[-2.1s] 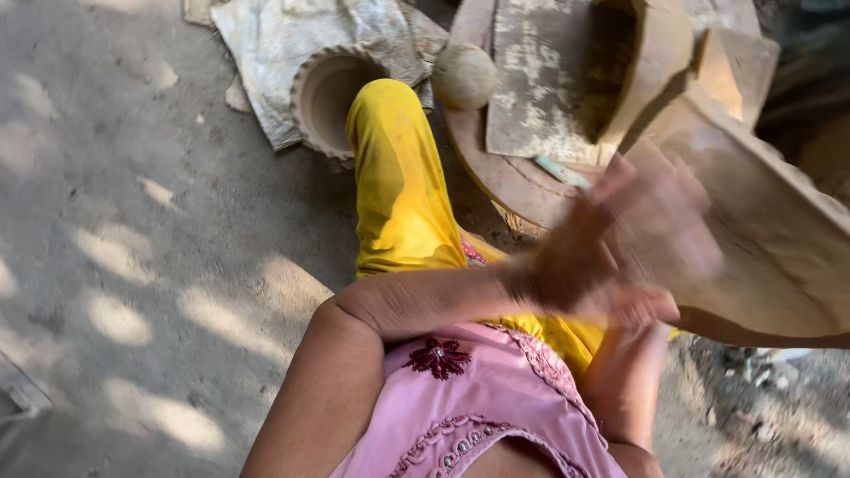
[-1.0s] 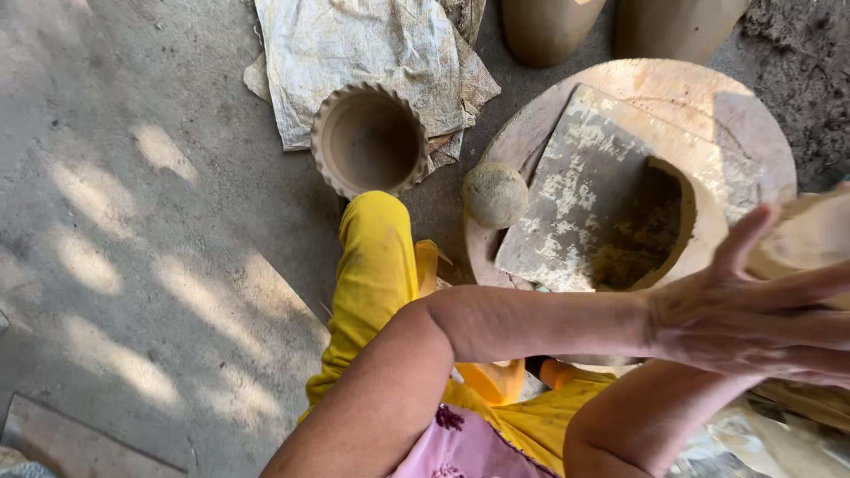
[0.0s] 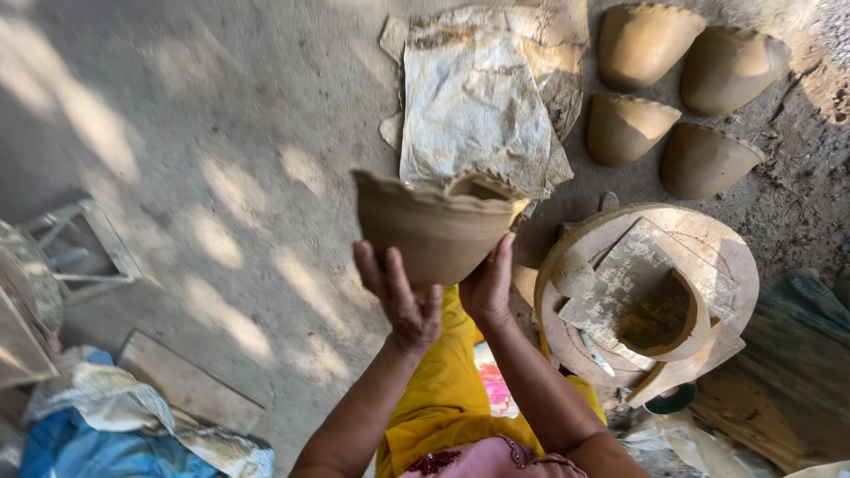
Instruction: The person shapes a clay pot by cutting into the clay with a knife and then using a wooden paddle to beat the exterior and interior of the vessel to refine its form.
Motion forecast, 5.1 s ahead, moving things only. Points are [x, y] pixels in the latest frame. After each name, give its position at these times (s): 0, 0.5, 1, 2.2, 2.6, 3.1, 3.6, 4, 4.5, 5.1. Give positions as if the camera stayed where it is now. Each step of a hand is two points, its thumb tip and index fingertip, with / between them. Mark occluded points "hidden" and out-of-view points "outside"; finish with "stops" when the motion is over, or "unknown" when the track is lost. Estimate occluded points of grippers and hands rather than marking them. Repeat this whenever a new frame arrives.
half clay pot with scalloped rim: [436, 228] [427, 111] [393, 77] outside outside outside outside stops
left hand: [440, 286]/[396, 247] [385, 193]/[290, 126] [366, 91]/[246, 1] outside outside outside outside outside outside outside
right hand: [515, 236]/[479, 211] [518, 143]/[540, 88] [449, 59]/[520, 12] outside outside outside outside [466, 23]/[476, 36] [436, 62]/[443, 74] [441, 94]/[429, 121]

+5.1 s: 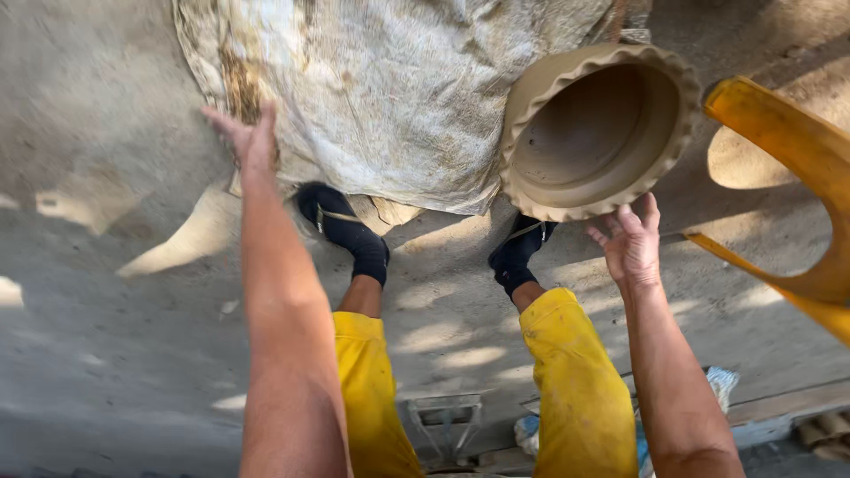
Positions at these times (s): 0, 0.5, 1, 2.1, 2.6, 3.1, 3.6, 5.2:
round clay pot with scalloped rim: [598, 133] [583, 123] [578, 131] [495, 102] stops
dirty white woven sacks: [385, 86] [433, 84] [396, 156] [309, 242] [414, 269] stops
left hand: [279, 104]/[198, 111] [426, 103]/[403, 104] [372, 229]/[363, 218] [322, 307]/[309, 304] [678, 57]/outside outside unknown
right hand: [623, 208]/[647, 189] [583, 180]/[605, 162] [634, 159]/[640, 132] [677, 167]/[710, 120] outside unknown

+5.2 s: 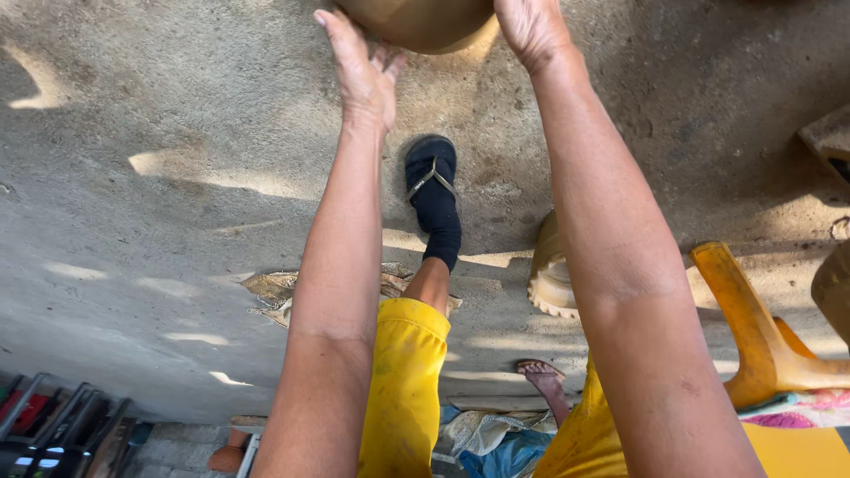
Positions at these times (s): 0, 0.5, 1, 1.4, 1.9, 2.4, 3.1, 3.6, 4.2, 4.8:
half clay pot with scalloped rim: [418, 19] outside stops
round clay pot with scalloped rim: [555, 270] [555, 270] [575, 212] outside outside outside outside outside outside outside
left hand: [320, 26]/[334, 8] [478, 159]/[467, 153] [478, 181]/[475, 155] outside outside [649, 326]/[650, 276] [644, 374]/[683, 331] [668, 310]/[692, 271] [834, 380]/[794, 354] unknown

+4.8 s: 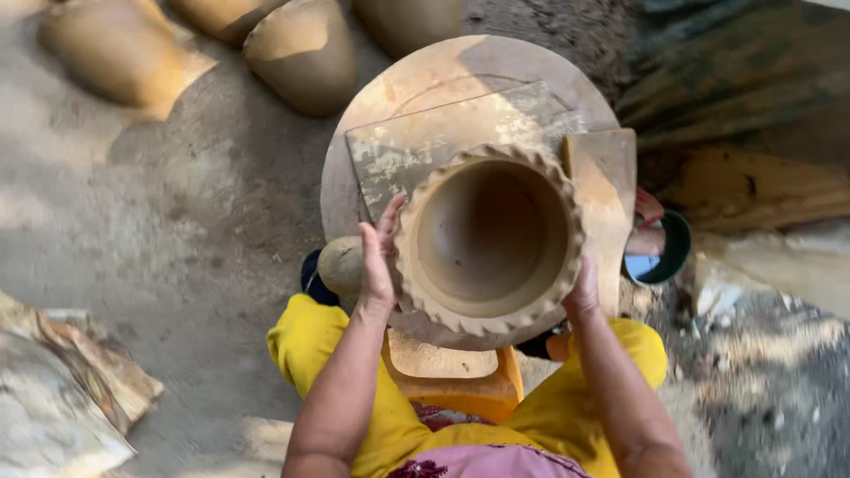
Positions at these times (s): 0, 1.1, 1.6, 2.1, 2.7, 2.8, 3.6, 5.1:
round clay pot with scalloped rim: [490, 239] [589, 350] [519, 368] [507, 355] [551, 349] [567, 344] [533, 328] [536, 316]
round grey stone: [344, 266] hidden [371, 170] [339, 387] [560, 391] hidden hidden hidden
wooden paddle: [603, 199] [603, 199] [603, 199] [603, 199] [603, 199] [603, 199] [617, 143] [711, 344]
left hand: [367, 222]/[402, 195] [454, 272]/[446, 250] [383, 192]/[352, 145] [303, 427]/[362, 349] [567, 353]/[586, 351] [559, 348]/[580, 344] [535, 325]/[560, 326] [531, 321]/[557, 323]
right hand: [601, 222]/[572, 207] [630, 315]/[595, 300] [618, 324]/[582, 309] [606, 322]/[578, 306] [662, 342]/[617, 303] [682, 345]/[638, 298] [610, 172]/[650, 139] [643, 417]/[685, 402]

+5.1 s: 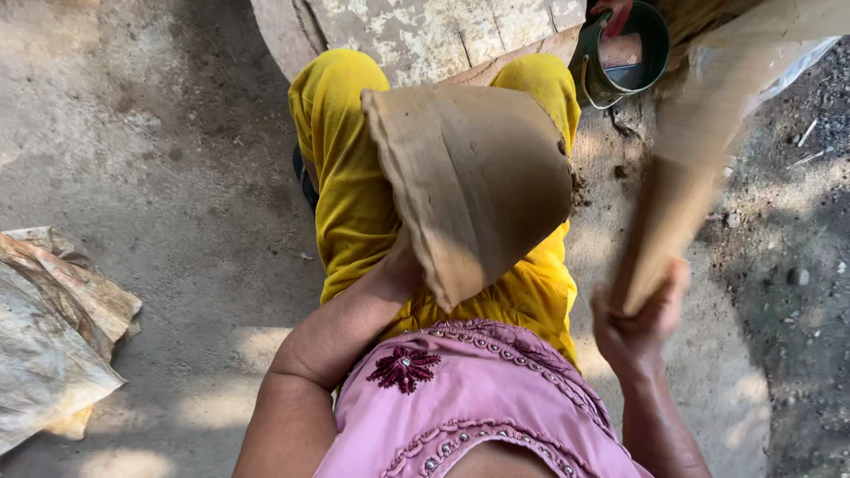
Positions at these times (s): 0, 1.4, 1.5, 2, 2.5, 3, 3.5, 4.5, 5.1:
round clay pot with scalloped rim: [467, 186] [482, 185] [492, 175] [462, 181] [472, 172] [457, 171] [471, 177] [455, 196] [460, 175]
round grey stone: hidden hidden hidden hidden [455, 226] [472, 234] hidden hidden hidden
wooden paddle: [675, 199] [680, 186] [770, 326] [570, 171] [782, 304] [567, 175] [820, 226] [568, 137] [572, 130]
left hand: [445, 169]/[480, 174] [460, 167]/[493, 180] [450, 160]/[483, 171] [489, 219]/[499, 201] [436, 178]/[471, 171] [446, 180]/[475, 170] [461, 191]/[482, 169] [463, 178]/[502, 178] [474, 180]/[516, 183]
right hand: [602, 294]/[643, 262] [611, 302]/[647, 261] [612, 306]/[652, 285] [575, 286]/[609, 229] [618, 305]/[636, 272] [587, 295]/[611, 249] [684, 304]/[713, 275] [639, 262]/[623, 209] [618, 263]/[625, 203]

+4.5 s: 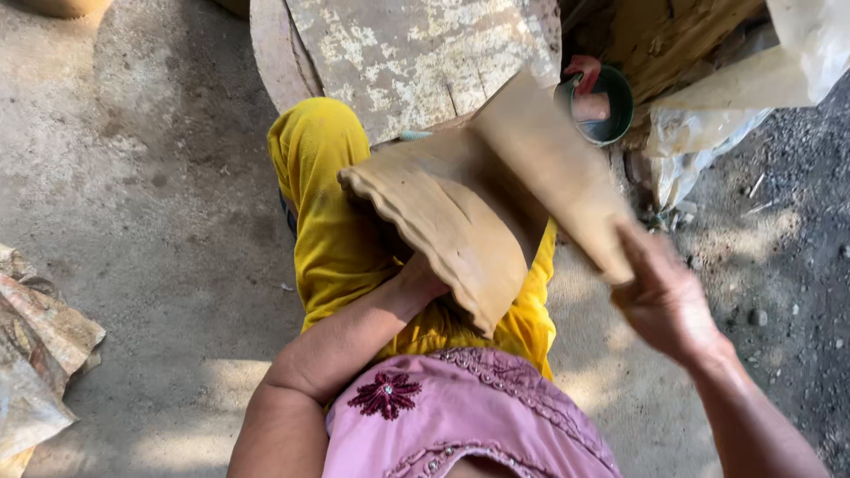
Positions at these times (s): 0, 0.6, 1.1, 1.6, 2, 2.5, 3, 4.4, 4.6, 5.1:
round clay pot with scalloped rim: [449, 219] [455, 199] [465, 218] [455, 213] [474, 200] [476, 204] [447, 209] [459, 212] [458, 209] [471, 188]
round grey stone: hidden hidden hidden [471, 256] [470, 243] hidden hidden hidden hidden [460, 223]
wooden paddle: [555, 170] [559, 164] [551, 166] [567, 199] [619, 184] [747, 322] [559, 203] [535, 168] [555, 165] [736, 218]
left hand: [457, 202]/[493, 205] [468, 204]/[507, 209] [451, 191]/[499, 194] [462, 197]/[492, 192] [462, 189]/[490, 185] [456, 192]/[477, 198] [475, 195]/[495, 203] [461, 180]/[493, 183] [452, 179]/[486, 178] [455, 176]/[484, 171]
right hand: [621, 289]/[606, 238] [601, 289]/[608, 232] [592, 299]/[601, 212] [620, 330]/[626, 283] [609, 328]/[620, 292] [584, 318]/[606, 305] [568, 302]/[595, 266] [582, 305]/[592, 229] [610, 296]/[622, 239] [628, 303]/[656, 270]

